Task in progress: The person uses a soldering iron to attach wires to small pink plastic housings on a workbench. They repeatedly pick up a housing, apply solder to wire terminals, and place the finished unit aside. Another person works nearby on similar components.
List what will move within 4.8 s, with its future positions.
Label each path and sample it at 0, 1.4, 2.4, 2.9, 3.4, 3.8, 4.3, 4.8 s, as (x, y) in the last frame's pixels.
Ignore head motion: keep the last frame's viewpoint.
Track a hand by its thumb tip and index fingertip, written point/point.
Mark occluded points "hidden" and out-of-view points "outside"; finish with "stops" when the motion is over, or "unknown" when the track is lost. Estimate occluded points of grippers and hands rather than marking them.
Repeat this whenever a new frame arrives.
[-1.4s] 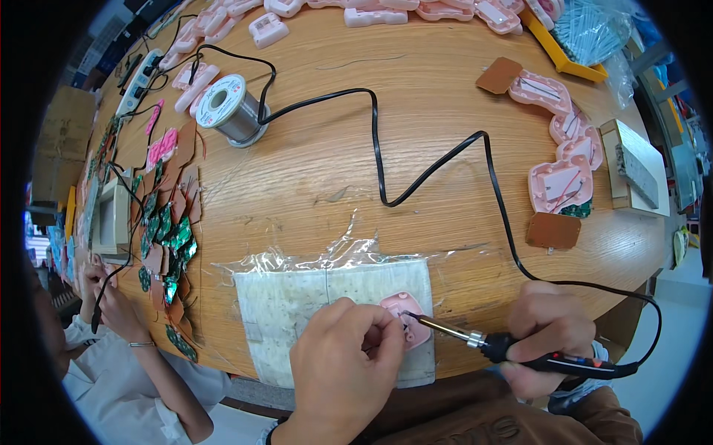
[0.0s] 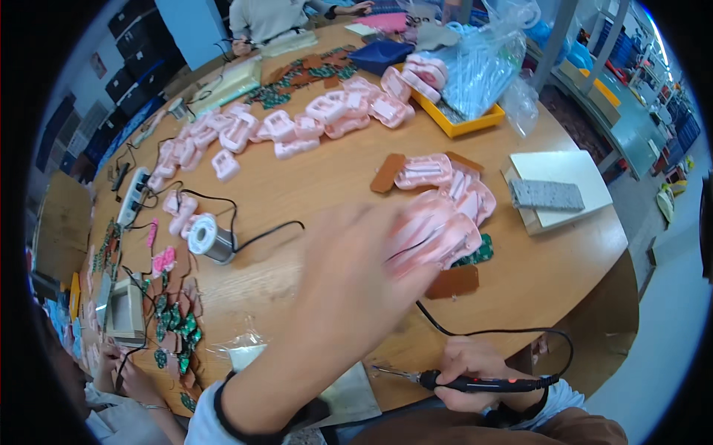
black soldering iron: (451, 382) (459, 364) (420, 391) (416, 388) (426, 393) (423, 386) (428, 381) (456, 352)
pink plastic housing: (432, 236) (463, 221) stops
left hand: (429, 269)/(396, 215) (294, 401)/(297, 387) (335, 388)/(330, 387) (334, 386)/(329, 387) (339, 393)/(333, 392) (335, 385)/(331, 385) (299, 374)/(287, 367) (216, 279)/(215, 273)
right hand: (438, 390)/(445, 382) (444, 373)/(454, 358) (410, 403)/(414, 393) (409, 400)/(410, 389) (419, 406)/(421, 393) (414, 400)/(418, 389) (421, 396)/(426, 382) (450, 369)/(467, 343)

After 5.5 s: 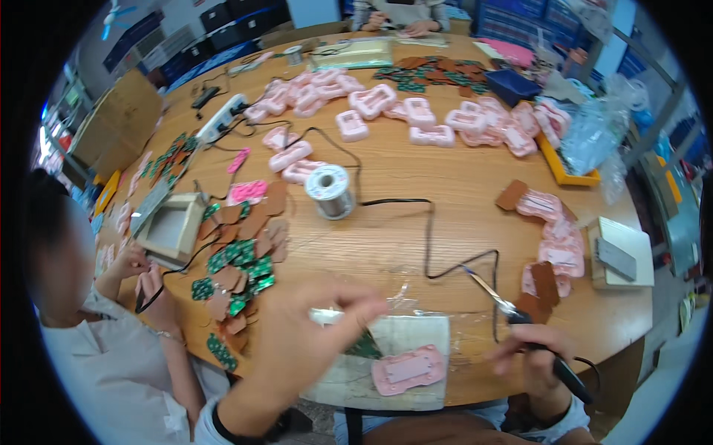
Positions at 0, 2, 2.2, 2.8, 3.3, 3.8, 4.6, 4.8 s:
black soldering iron: (529, 332) (500, 393) (507, 390) (503, 383) (502, 386) (510, 382) (506, 379) (502, 380)
green and brown circuit board: (359, 343) (398, 397) (399, 397) (397, 394) (395, 392) (396, 392) (398, 390) hidden
left hand: (378, 309)/(372, 301) (418, 378)/(414, 375) (417, 378)/(414, 376) (419, 371)/(412, 372) (415, 377)/(412, 376) (414, 376)/(413, 376) (416, 373)/(411, 374) (417, 368)/(410, 369)
right hand: (540, 364)/(511, 333) (489, 405)/(502, 390) (494, 403)/(507, 389) (491, 398)/(505, 383) (491, 400)/(504, 385) (500, 396)/(513, 381) (496, 393)/(509, 379) (492, 395)/(507, 379)

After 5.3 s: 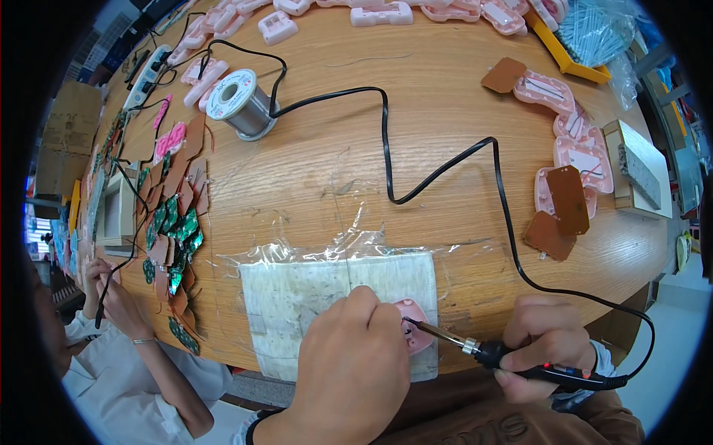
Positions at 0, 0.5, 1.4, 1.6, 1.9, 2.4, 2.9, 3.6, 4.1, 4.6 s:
black soldering iron: (508, 358) (537, 335) (533, 342) (535, 332) (547, 321) (559, 319) (550, 299) (480, 310) (457, 333) (541, 368)
pink plastic housing: (401, 328) (403, 328) (532, 157) (592, 133) (597, 151) stops
pink plastic housing: (381, 14) (381, 14) (381, 14) (381, 14) (391, 12) (414, 31) (468, 326) (425, 333) (385, 346) (401, 335)
green and brown circuit board: hidden hidden (505, 197) (572, 185) (577, 142) stops
thin solder wire: (349, 270) (348, 270) hidden hidden hidden hidden (301, 365) (325, 200) (400, 366) (412, 343)
left hand: (399, 334)/(387, 338) (394, 332)/(385, 337) (561, 219)/(541, 136) (596, 138)/(566, 96) (395, 18)/(390, 16) (368, 18)/(397, 38) (450, 341)/(462, 306) (321, 211)/(321, 202) (382, 370)/(376, 360) (405, 349)/(401, 345)
right hand: (495, 373)/(510, 364) (524, 355)/(546, 335) (515, 349)/(533, 340) (514, 340)/(535, 327) (527, 328)/(547, 317) (541, 325)/(563, 308) (474, 360)/(526, 302) (436, 354)/(449, 321) (422, 368)/(417, 363) (509, 397)/(536, 365)

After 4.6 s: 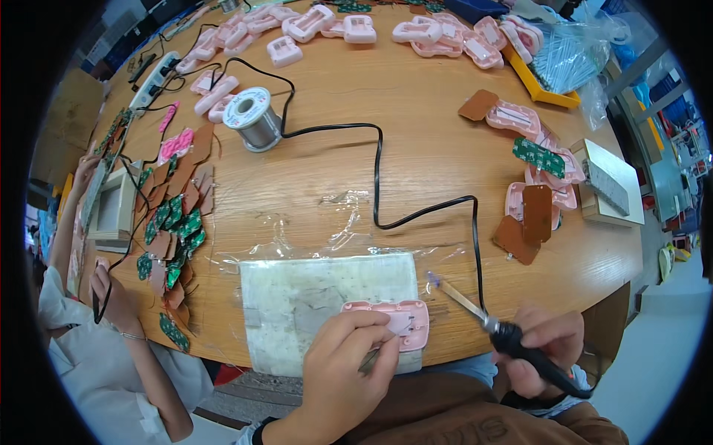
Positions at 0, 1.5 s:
black soldering iron: (517, 345) (498, 370)
right hand: (491, 374)/(511, 342) (482, 384)/(492, 373)

